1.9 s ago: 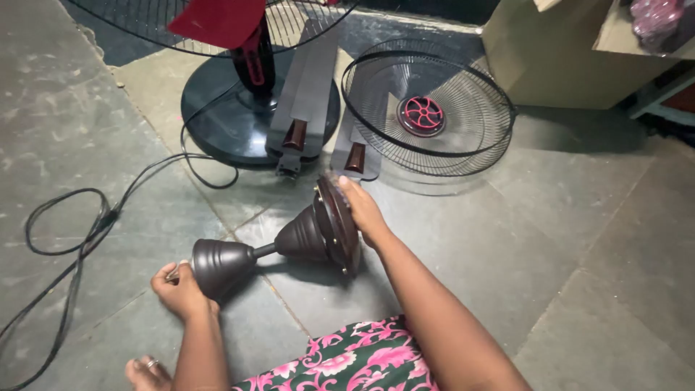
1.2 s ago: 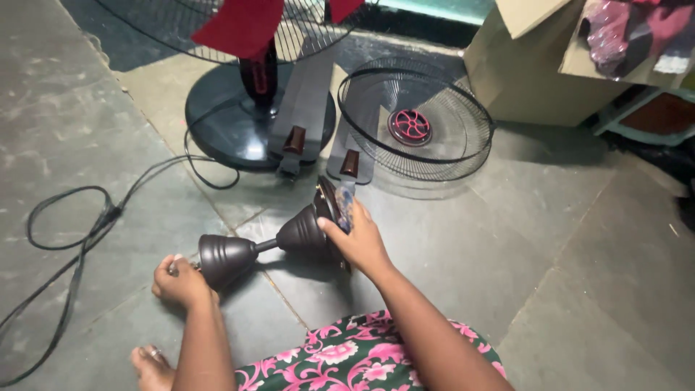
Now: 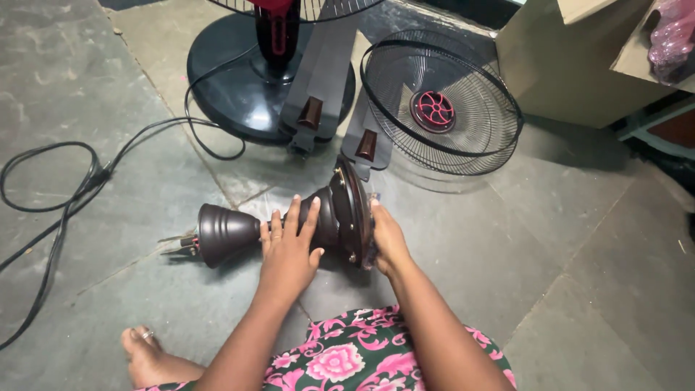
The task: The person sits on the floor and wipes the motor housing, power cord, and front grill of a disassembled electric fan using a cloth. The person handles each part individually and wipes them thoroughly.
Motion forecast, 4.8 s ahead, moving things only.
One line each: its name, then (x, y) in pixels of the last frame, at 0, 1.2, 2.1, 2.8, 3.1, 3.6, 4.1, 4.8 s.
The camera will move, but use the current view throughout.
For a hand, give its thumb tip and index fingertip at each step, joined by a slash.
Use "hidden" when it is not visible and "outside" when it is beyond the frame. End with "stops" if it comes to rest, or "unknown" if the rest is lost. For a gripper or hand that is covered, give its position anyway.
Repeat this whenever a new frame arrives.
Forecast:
dark brown fan motor housing with rod: (309, 223) (314, 223) (314, 225) (315, 224) (316, 224) (314, 219) (327, 212) (319, 212)
blue and beige patterned cloth: (372, 223) (370, 204) (373, 199) (375, 201) (373, 207) (372, 207) (370, 202) (367, 227)
left hand: (320, 253)/(315, 201) (321, 255)/(316, 201) (320, 256)/(315, 202) (320, 258)/(315, 202) (320, 257)/(316, 202) (349, 204)/(352, 175) (357, 195)/(364, 175) (364, 197)/(360, 178)
right hand: (374, 200)/(358, 205) (353, 208)/(365, 185) (363, 201)/(354, 199) (361, 204)/(355, 197) (377, 192)/(357, 193) (374, 194)/(355, 201) (380, 189)/(360, 193) (370, 205)/(357, 212)

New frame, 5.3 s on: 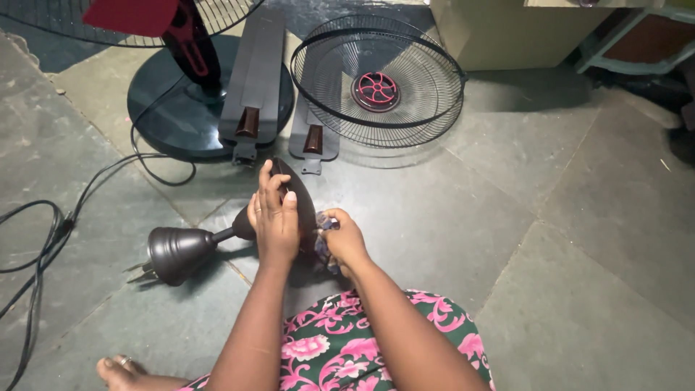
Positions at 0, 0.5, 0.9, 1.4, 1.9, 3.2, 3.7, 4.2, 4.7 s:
dark brown fan motor housing with rod: (261, 219) (259, 219) (258, 219) (256, 220) (246, 211) (236, 197) (236, 203) (233, 199) (230, 196)
blue and beige patterned cloth: (325, 239) (284, 178) (298, 169) (311, 188) (305, 204) (295, 196) (291, 197) (279, 188) (260, 157)
left hand: (290, 196)/(287, 177) (289, 201)/(264, 170) (289, 198)/(268, 168) (287, 198)/(267, 168) (276, 183)/(253, 156) (312, 268)/(324, 230) (242, 161)/(237, 142) (242, 150)/(263, 144) (246, 153)/(244, 129)
right hand: (321, 232)/(320, 219) (289, 169)/(272, 160) (302, 167)/(290, 171) (299, 187)/(299, 199) (290, 244)/(293, 195) (279, 237)/(285, 185) (292, 180)/(280, 181) (288, 182)/(277, 169) (269, 174)/(263, 158)

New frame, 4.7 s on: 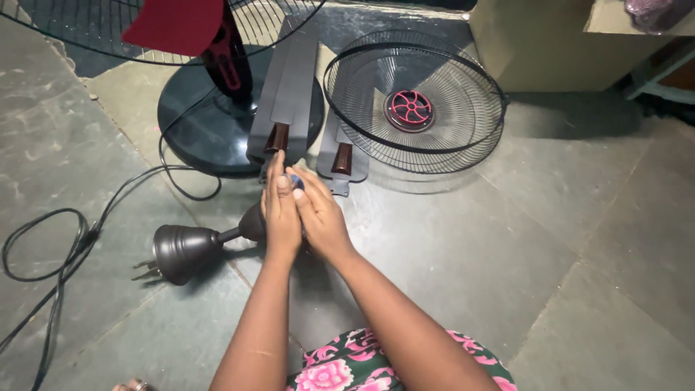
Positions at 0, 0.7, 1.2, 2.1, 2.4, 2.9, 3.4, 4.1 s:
blue and beige patterned cloth: (294, 182) (323, 202) (313, 236) (301, 219) (298, 223) (274, 194) stops
left hand: (282, 180)/(282, 155) (291, 183)/(286, 159) (263, 178)/(291, 163) (277, 185)/(289, 165) (287, 215)/(271, 191) (285, 217)/(278, 193) (276, 213)/(270, 193) (277, 203)/(270, 189)
right hand: (302, 200)/(297, 182) (327, 194)/(315, 196) (308, 226)/(312, 201) (309, 202)/(309, 191) (329, 205)/(324, 184) (306, 215)/(308, 187) stops

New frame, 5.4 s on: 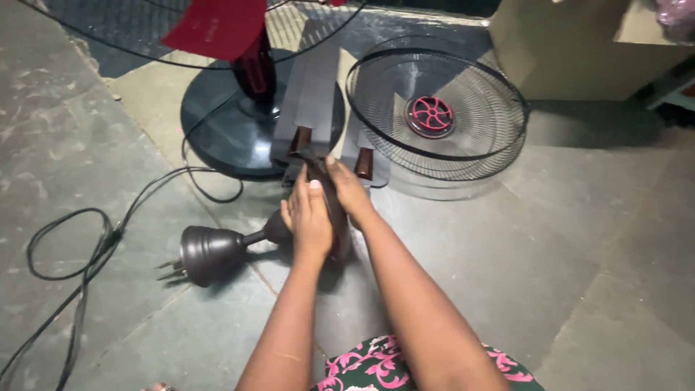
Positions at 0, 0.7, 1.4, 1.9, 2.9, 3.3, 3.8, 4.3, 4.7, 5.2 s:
dark brown fan motor housing with rod: (287, 225) (282, 227) (278, 241) (295, 229) (306, 235) (313, 240) (312, 237) stops
blue and beige patterned cloth: hidden hidden (333, 223) (374, 227) (357, 235) (358, 234) (340, 244) stops
left hand: (315, 188)/(306, 169) (311, 187)/(299, 168) (262, 246)/(265, 239) (254, 230)/(270, 222) (309, 258)/(283, 217) (313, 285)/(280, 226) (309, 282)/(279, 226) (313, 280)/(280, 224) stops
right hand: (331, 161)/(318, 166) (349, 211)/(336, 211) (310, 239)/(331, 197) (349, 219)/(365, 198) (346, 249)/(351, 226) (345, 237)/(350, 222) (326, 272)/(336, 225) (334, 265)/(336, 226) stops

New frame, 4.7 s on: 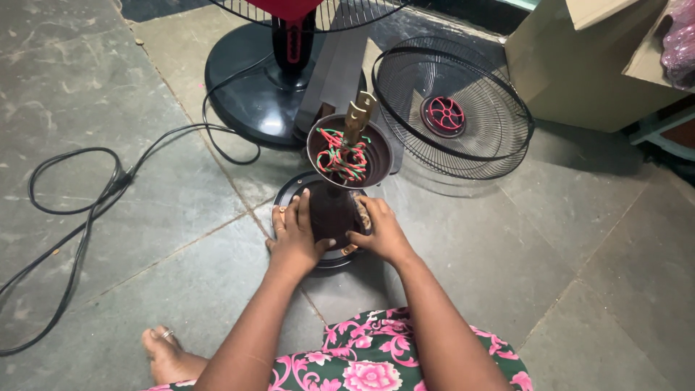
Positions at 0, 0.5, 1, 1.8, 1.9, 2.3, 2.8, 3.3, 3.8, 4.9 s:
dark brown fan motor housing with rod: (335, 203) (335, 204) (335, 207) (334, 205) (335, 206) (337, 212) (334, 210) (335, 212) (342, 215) (339, 203)
blue and beige patterned cloth: (363, 214) (363, 216) (370, 218) (383, 223) (382, 221) (384, 238) (384, 239) (384, 244) (388, 243) (387, 239)
left hand: (333, 246)/(305, 190) (331, 245)/(305, 189) (324, 247)/(304, 188) (330, 254)/(301, 190) (331, 254)/(301, 191) (326, 257)/(305, 191) (340, 256)/(299, 193) (337, 257)/(301, 192) (329, 253)/(295, 189) (347, 256)/(299, 196)
right hand: (350, 236)/(358, 197) (351, 237)/(358, 201) (361, 230)/(362, 209) (376, 216)/(378, 210) (374, 214)/(380, 208) (374, 231)/(381, 221) (374, 228)/(380, 223) (374, 235)/(375, 235) (375, 235)/(376, 231) (376, 226)/(379, 226)

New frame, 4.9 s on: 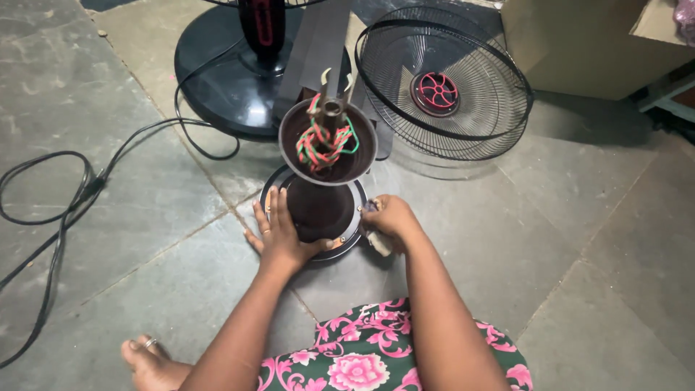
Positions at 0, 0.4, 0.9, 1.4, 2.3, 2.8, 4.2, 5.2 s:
blue and beige patterned cloth: (376, 229) (374, 214) (375, 234) (371, 235) (372, 243) (384, 206) (374, 230) (377, 211)
right hand: (363, 217)/(367, 216) (365, 187)/(374, 177) (366, 220)/(371, 219) (356, 223)/(359, 223) (357, 234)/(360, 233) (378, 188)/(391, 185) (367, 217)/(369, 218) (369, 200)/(375, 191)

